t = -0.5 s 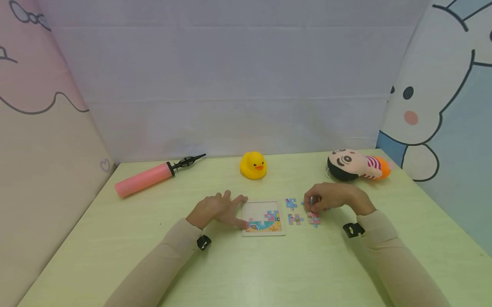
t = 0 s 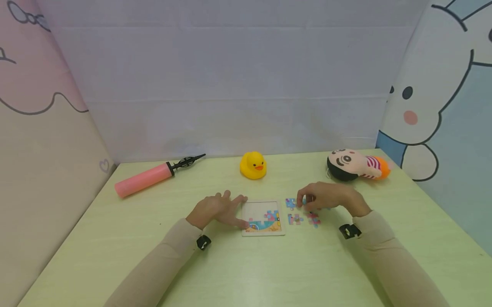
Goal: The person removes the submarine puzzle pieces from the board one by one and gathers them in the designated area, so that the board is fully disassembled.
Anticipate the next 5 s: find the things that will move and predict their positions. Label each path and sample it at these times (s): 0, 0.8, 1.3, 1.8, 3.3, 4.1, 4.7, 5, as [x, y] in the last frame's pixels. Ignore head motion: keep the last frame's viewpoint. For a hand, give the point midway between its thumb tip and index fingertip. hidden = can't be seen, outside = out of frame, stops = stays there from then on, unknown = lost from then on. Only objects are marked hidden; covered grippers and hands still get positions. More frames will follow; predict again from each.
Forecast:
blue and purple puzzle piece: [271, 216] [271, 216] [271, 215] [272, 216] [274, 213] [301, 205] [328, 212] [332, 217]
right hand: [302, 209] [272, 220] [270, 221] [270, 221] [271, 211] [299, 204] [325, 210] [329, 214]

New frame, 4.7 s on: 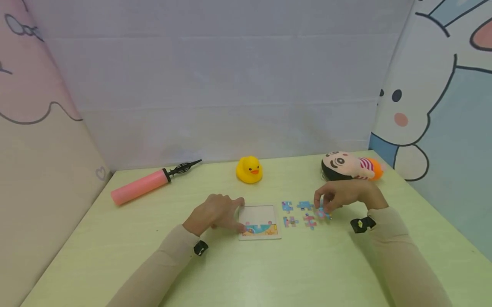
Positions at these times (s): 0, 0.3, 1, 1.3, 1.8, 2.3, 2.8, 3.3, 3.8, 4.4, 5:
right hand: [320, 212] [325, 216] [325, 216] [324, 216] [325, 212] [318, 210] [302, 213] [286, 215] [268, 221] [255, 230] [253, 231]

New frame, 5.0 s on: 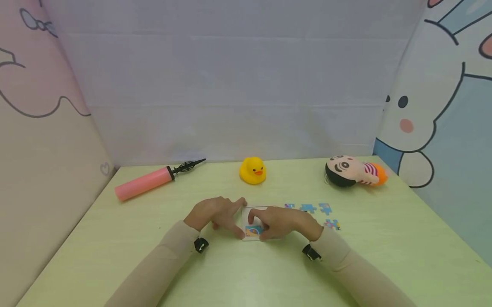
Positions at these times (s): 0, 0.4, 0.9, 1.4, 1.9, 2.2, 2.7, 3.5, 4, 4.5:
blue and orange corner puzzle piece: [251, 231] [251, 231] [252, 231] [252, 230] [256, 229] [262, 223] [275, 228] [293, 241] stops
right hand: [255, 232] [255, 232] [256, 231] [252, 227] [257, 223] [262, 217] [276, 222] [292, 236] stops

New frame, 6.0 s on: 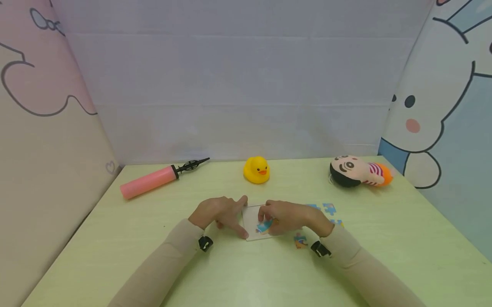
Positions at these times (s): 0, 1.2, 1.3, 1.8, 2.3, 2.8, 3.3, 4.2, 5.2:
blue edge puzzle piece: [264, 227] [262, 228] [262, 228] [263, 226] [270, 226] [281, 227] [298, 229] [319, 242] [321, 242]
right hand: [266, 227] [263, 229] [263, 228] [264, 223] [271, 222] [282, 225] [300, 227] [319, 238] [318, 234]

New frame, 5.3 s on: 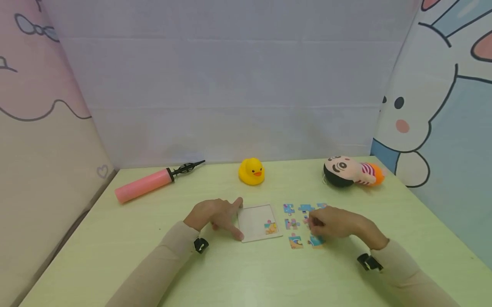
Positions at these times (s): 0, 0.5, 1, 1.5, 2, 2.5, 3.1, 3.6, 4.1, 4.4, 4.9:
yellow corner puzzle piece: [271, 228] [271, 228] [271, 228] [271, 228] [269, 228] [269, 228] [284, 225] [310, 226] [334, 238] [337, 241] [337, 242]
right hand: [311, 231] [305, 225] [293, 224] [275, 226] [270, 229] [269, 226] [281, 220] [310, 222] [331, 231] [334, 235] [335, 237]

